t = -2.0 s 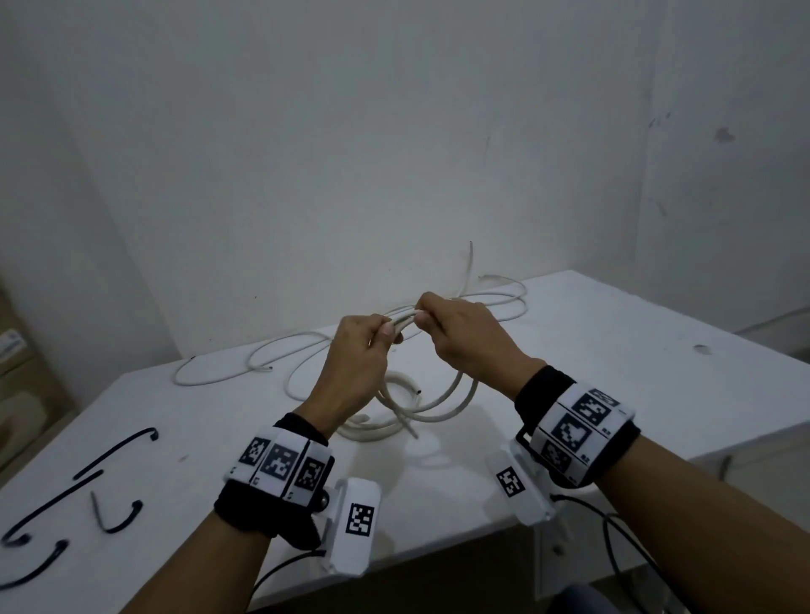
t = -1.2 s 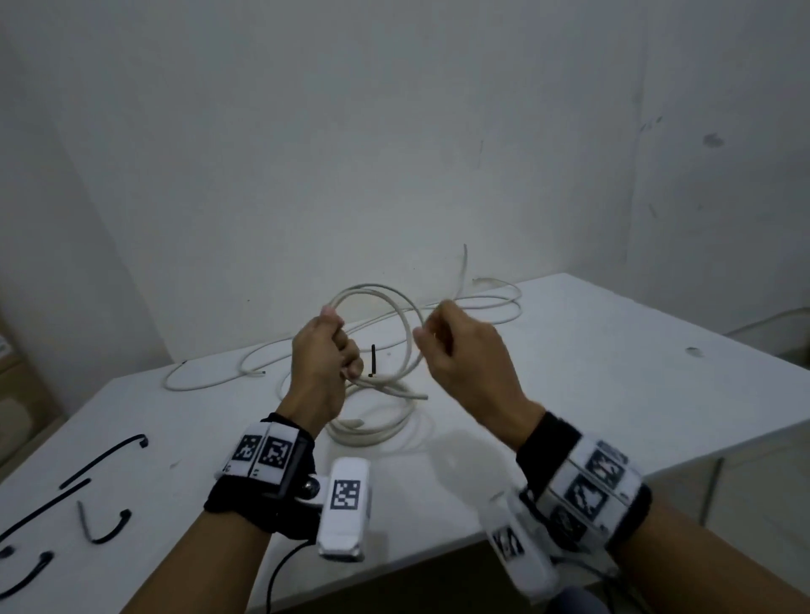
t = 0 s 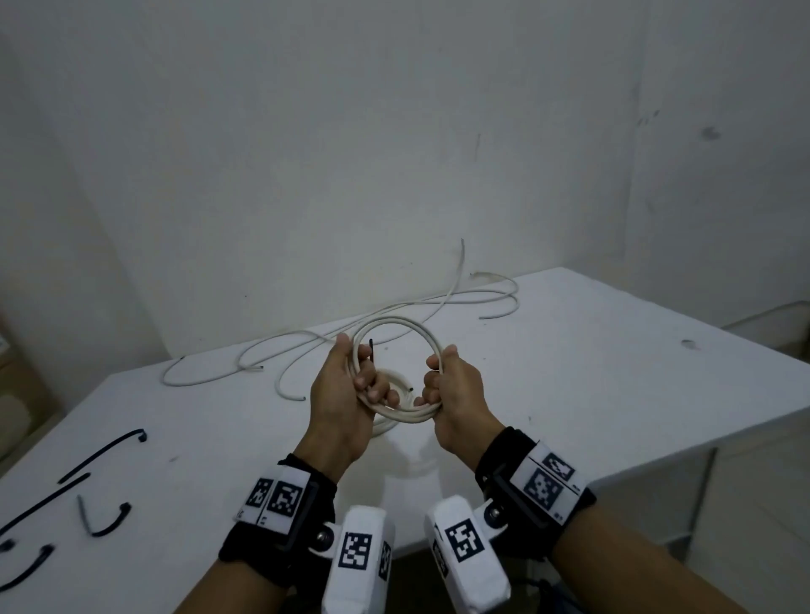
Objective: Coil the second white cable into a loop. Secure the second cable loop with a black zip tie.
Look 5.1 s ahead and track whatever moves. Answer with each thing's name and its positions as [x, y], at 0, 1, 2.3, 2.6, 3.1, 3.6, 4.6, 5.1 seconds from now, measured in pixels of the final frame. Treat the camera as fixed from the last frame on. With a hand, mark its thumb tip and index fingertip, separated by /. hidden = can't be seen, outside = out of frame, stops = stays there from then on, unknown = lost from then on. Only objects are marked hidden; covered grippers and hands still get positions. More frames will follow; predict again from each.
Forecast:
short white cable: [396, 368] [393, 382] [187, 449] [66, 491] [74, 487] [331, 386] [433, 387] [431, 400]
black zip tie: [101, 532] [101, 532] [101, 532] [101, 532] [165, 509] [392, 337] [432, 345] [442, 341]
left hand: [348, 333]/[373, 354] [346, 348]/[347, 375] [160, 393]/[146, 409] [37, 432]/[12, 453] [49, 427]/[29, 444] [316, 334]/[306, 346] [425, 330]/[432, 328] [434, 333]/[435, 345]
right hand: [447, 349]/[427, 364] [419, 348]/[416, 360] [247, 387]/[246, 404] [155, 492]/[132, 485] [184, 501]/[185, 495] [434, 334]/[427, 344] [448, 373]/[445, 363] [459, 331]/[447, 338]

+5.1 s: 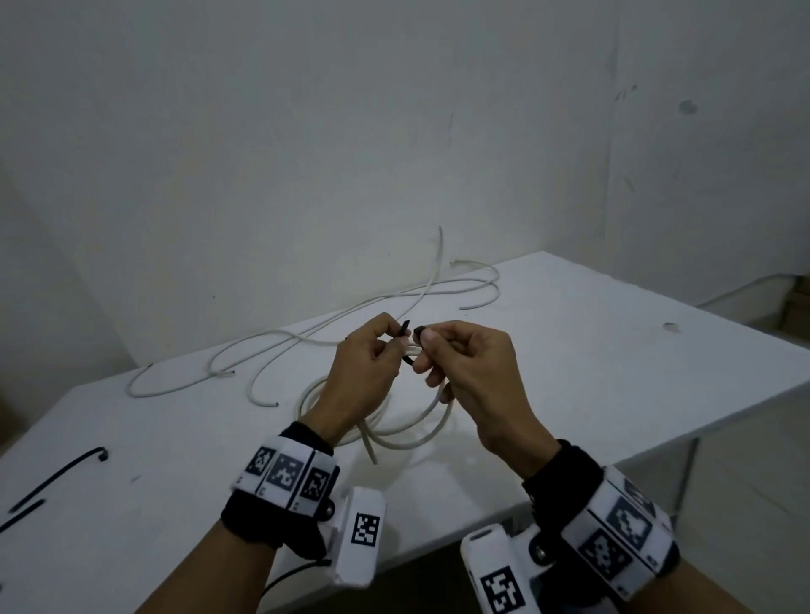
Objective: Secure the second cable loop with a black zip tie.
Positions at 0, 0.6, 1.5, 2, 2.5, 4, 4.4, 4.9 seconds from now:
short white cable: [402, 405] [391, 397] [414, 421] [422, 445] [421, 431] [376, 386] [339, 389] [337, 397]
black zip tie: [410, 342] [415, 348] [422, 366] [427, 337] [420, 321] [393, 304] [349, 318] [321, 345]
left hand: [404, 333]/[405, 345] [405, 334]/[408, 346] [417, 344]/[420, 344] [423, 368]/[414, 375] [416, 347]/[414, 367] [348, 409]/[345, 377] [303, 407]/[298, 384] [319, 415]/[318, 414]
right hand: [426, 331]/[414, 340] [429, 333]/[415, 344] [420, 336]/[435, 348] [419, 281]/[432, 292] [405, 316]/[414, 331] [412, 351]/[399, 367] [366, 371]/[364, 367] [359, 369]/[360, 365]

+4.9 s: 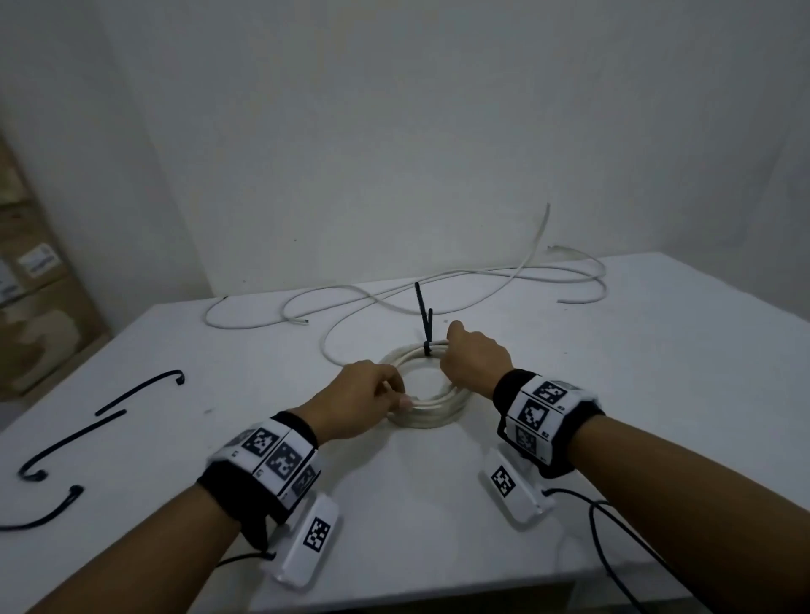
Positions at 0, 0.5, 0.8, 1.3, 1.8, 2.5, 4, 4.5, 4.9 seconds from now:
short white cable: [427, 376] [451, 365] [528, 374] [556, 378] [538, 392] [568, 384] [572, 398] [572, 401] [563, 394]
black zip tie: [423, 317] [440, 303] [512, 310] [509, 324] [520, 328] [541, 292] [565, 331] [554, 318] [530, 311]
left hand: [408, 393]/[403, 390] [428, 382]/[425, 377] [506, 379]/[503, 381] [548, 396]/[548, 397] [498, 392]/[508, 382] [556, 316]/[561, 322] [527, 402]/[546, 371] [565, 359]/[571, 361] [546, 357]/[540, 364]
right hand: [454, 351]/[455, 346] [477, 340]/[475, 336] [556, 352]/[555, 349] [559, 370]/[570, 359] [554, 367]/[556, 360] [568, 335]/[568, 334] [614, 387]/[615, 385] [610, 373]/[611, 374] [600, 362]/[615, 360]

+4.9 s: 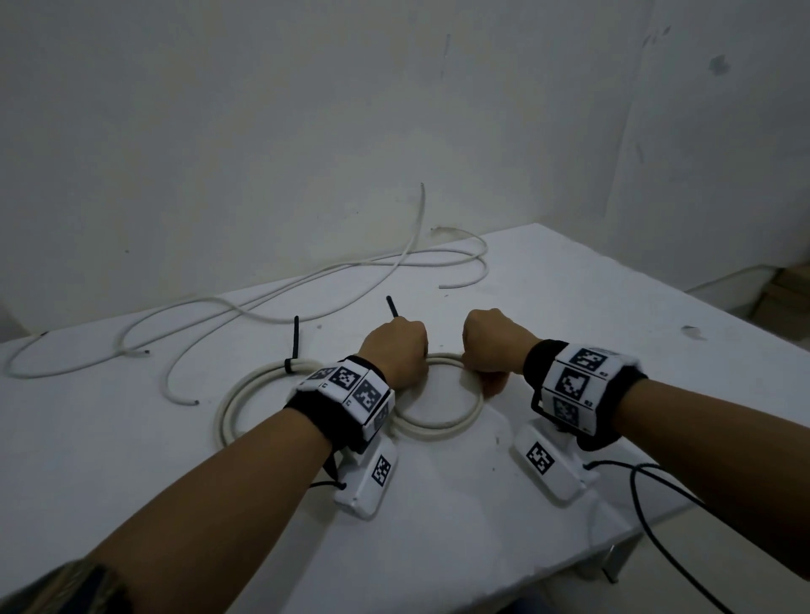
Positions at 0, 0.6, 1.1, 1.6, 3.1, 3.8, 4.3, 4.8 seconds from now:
short white cable: [435, 395] [435, 392] [427, 391] [432, 385] [432, 385] [423, 377] [425, 375] [431, 376]
black zip tie: [394, 309] [400, 329] [403, 329] [402, 325] [379, 307] [388, 327] [382, 328] [392, 325]
left hand: [417, 356]/[412, 364] [358, 394]/[406, 385] [384, 420]/[390, 399] [382, 403]/[401, 380] [413, 352]/[417, 339] [450, 410]/[439, 421] [452, 401]/[448, 408] [473, 420]/[443, 417]
right hand: [470, 353]/[479, 352] [487, 407]/[457, 383] [469, 402]/[471, 383] [483, 398]/[463, 357] [491, 369]/[500, 378] [475, 378]/[490, 380] [448, 345]/[482, 378] [475, 372]/[485, 379]

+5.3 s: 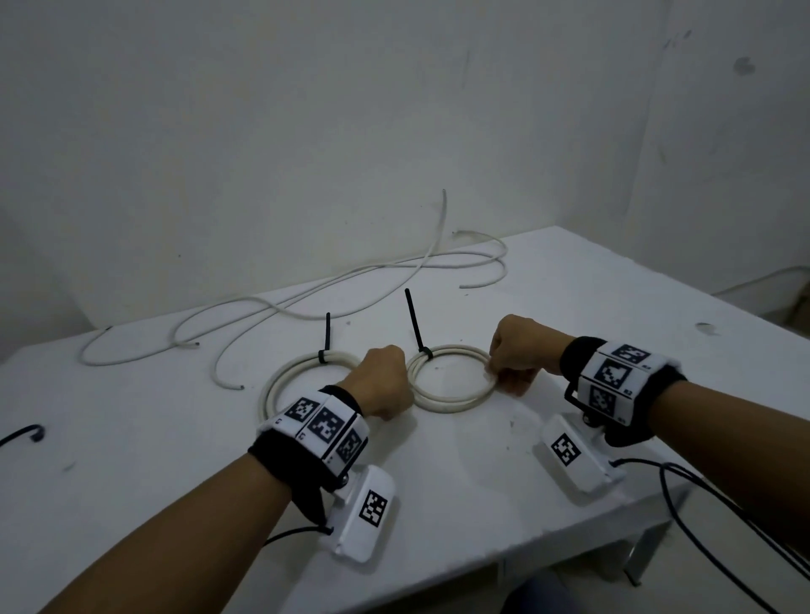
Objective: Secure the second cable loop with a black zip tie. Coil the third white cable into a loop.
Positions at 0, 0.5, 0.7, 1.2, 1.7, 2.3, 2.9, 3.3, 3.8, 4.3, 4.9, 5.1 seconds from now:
long white cable: [329, 317] [329, 317] [329, 317] [329, 317] [311, 316] [237, 150] outside [173, 186] [285, 285] [288, 375] [300, 341] [317, 360]
left hand: [391, 392]/[400, 387] [431, 390]/[404, 386] [416, 365]/[396, 381] [327, 316]/[319, 312] [251, 325]/[263, 312] [227, 278]/[207, 237] outside/[117, 56] [135, 238]/[179, 255] [225, 315]/[251, 316] [249, 304]/[259, 321] [214, 293]/[226, 314] [219, 315]/[230, 333]
right hand: [494, 374]/[500, 373] [475, 379]/[494, 378] [468, 360]/[500, 365] [369, 275]/[370, 281] [330, 316]/[337, 312] [309, 136]/[305, 130] [268, 53]/[295, 45] [450, 329]/[473, 380] [393, 290]/[364, 331] [312, 297]/[327, 219] [334, 257]/[347, 285] [348, 268]/[361, 299]

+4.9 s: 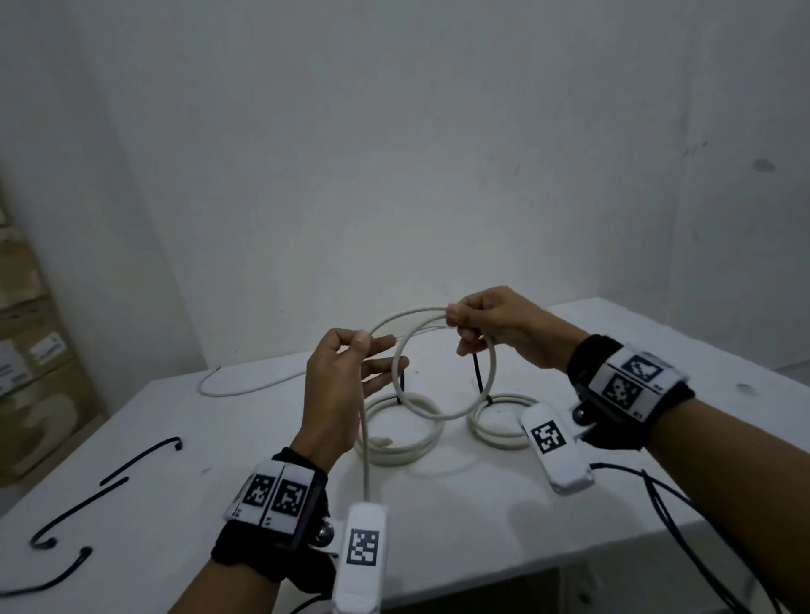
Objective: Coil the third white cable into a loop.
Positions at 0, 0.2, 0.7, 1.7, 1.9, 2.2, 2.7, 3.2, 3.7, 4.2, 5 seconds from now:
long white cable: [430, 361] [437, 375] [437, 379] [419, 374] [422, 371] [427, 375] [410, 366] [391, 351] [418, 379] [431, 385] [433, 391]
left hand: [365, 331]/[373, 345] [364, 347]/[373, 358] [400, 316]/[401, 335] [375, 331]/[392, 354] [385, 335]/[405, 355] [398, 316]/[410, 338] [384, 317]/[378, 327] [349, 304]/[340, 312] [374, 340]/[364, 346] [404, 345]/[391, 355] [402, 343]/[396, 308]
right hand: [444, 311]/[450, 330] [450, 318]/[458, 340] [421, 328]/[438, 346] [435, 321]/[422, 342] [435, 323]/[430, 342] [422, 324]/[425, 340] [432, 326]/[443, 325] [466, 393]/[449, 385] [491, 315]/[486, 326] [459, 332]/[449, 338] [439, 347]/[456, 350]

